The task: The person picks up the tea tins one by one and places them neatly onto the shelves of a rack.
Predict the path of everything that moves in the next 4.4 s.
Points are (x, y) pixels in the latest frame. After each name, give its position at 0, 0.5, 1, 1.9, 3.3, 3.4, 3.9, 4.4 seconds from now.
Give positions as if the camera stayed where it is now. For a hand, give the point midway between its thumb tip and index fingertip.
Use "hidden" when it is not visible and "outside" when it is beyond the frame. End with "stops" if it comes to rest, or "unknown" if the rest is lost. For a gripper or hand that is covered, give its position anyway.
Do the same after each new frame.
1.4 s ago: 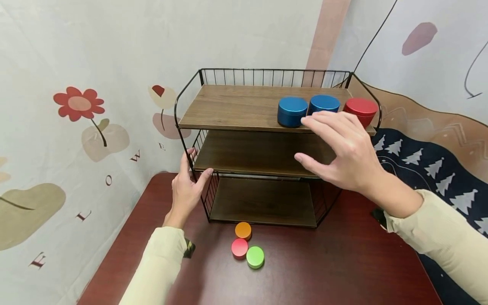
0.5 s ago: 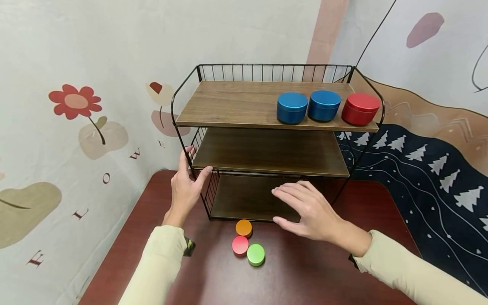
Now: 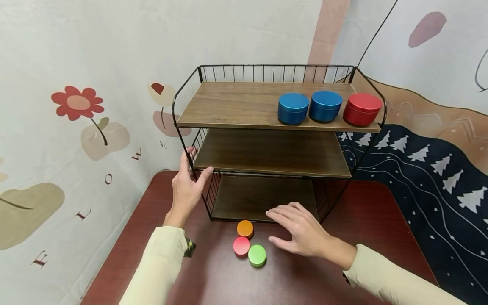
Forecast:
lime green tea tin: (257, 256) (257, 256) (257, 256) (257, 256) (258, 257) (259, 258) (259, 255) (257, 245)
right hand: (261, 227) (257, 239) (253, 252) (250, 260) (249, 260) (250, 261) (251, 258) (249, 247)

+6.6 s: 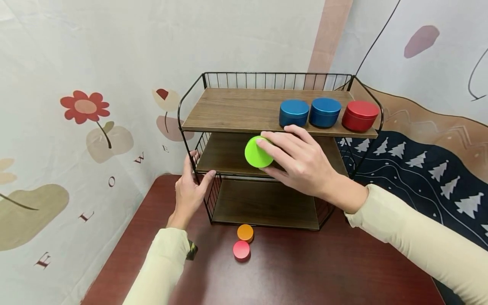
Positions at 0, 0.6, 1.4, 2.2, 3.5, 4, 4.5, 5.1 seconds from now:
lime green tea tin: (259, 152) (262, 123) (262, 113) (266, 115) stops
right hand: (253, 155) (254, 125) (254, 113) (257, 110) (258, 173) (253, 192) (247, 212) (243, 225)

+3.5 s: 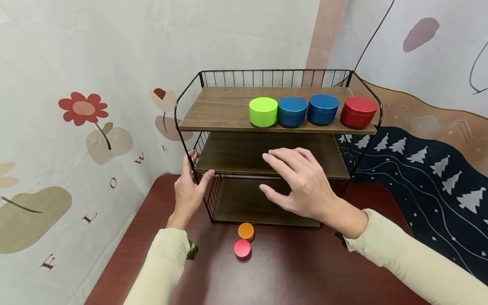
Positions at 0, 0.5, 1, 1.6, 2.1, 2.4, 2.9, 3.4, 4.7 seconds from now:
right hand: (256, 172) (251, 191) (246, 211) (242, 224) (240, 233) (240, 240) (238, 248) (234, 254) (235, 252)

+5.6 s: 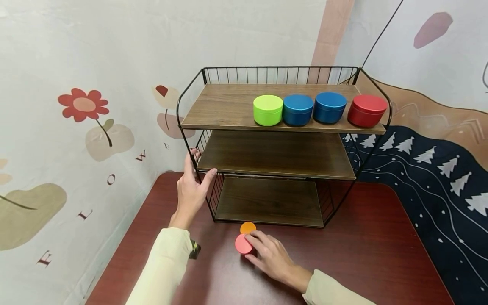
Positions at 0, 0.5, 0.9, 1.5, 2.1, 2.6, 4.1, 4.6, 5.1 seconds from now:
red tea tin: (244, 244) (244, 242) (245, 237) (244, 230) (245, 211) (242, 175) (231, 108) (234, 109) (235, 109)
right hand: (238, 247) (238, 246) (240, 240) (237, 231) (239, 214) (235, 180) (223, 108) stops

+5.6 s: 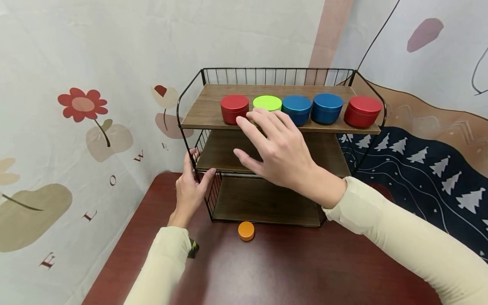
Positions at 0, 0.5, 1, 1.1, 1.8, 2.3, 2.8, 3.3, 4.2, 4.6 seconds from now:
right hand: (231, 134) (236, 160) (235, 184) (236, 187) (239, 206) (238, 214) (239, 225) (238, 229) stops

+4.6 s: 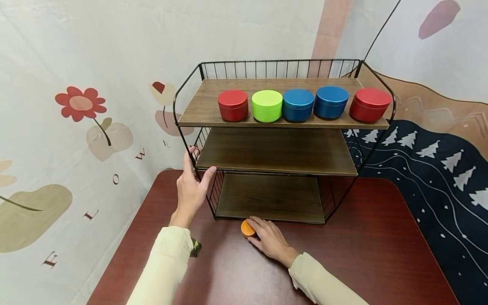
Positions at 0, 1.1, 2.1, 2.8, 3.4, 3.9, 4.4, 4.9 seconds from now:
orange tea tin: (249, 228) (244, 233) (229, 227) (218, 199) (203, 156) (195, 120) (191, 105) (192, 105)
right hand: (240, 230) (236, 236) (223, 228) (213, 199) (197, 155) (190, 120) (185, 105) (188, 105)

